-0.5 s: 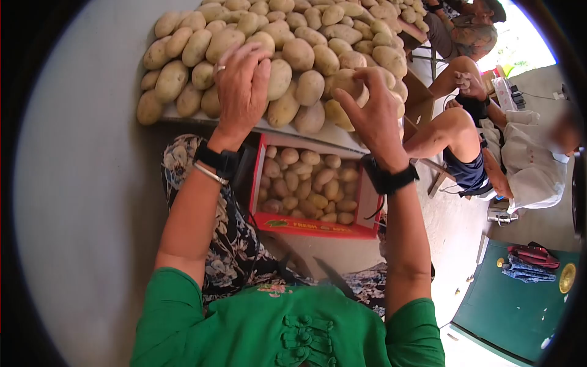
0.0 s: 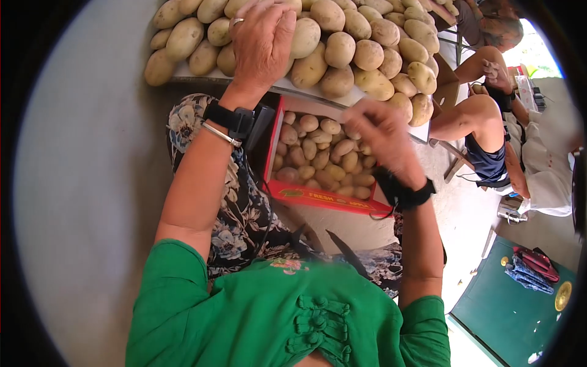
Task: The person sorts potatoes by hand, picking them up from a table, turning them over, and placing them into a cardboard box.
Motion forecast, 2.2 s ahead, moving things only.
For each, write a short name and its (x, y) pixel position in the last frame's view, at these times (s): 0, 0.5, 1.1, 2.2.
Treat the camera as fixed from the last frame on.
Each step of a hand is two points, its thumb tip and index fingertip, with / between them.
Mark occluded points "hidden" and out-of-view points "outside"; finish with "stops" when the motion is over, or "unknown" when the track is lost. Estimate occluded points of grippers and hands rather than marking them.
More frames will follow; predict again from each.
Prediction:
dark brown oval potato: (287, 174) (291, 172) (293, 171) (411, 86)
left hand: (301, 16)/(302, 10) (283, 12)/(287, 5) (281, 12)/(285, 5) (297, 15)/(296, 7)
right hand: (347, 121)/(347, 123) (285, 187)/(284, 182) (295, 174)/(295, 168) (436, 106)/(434, 107)

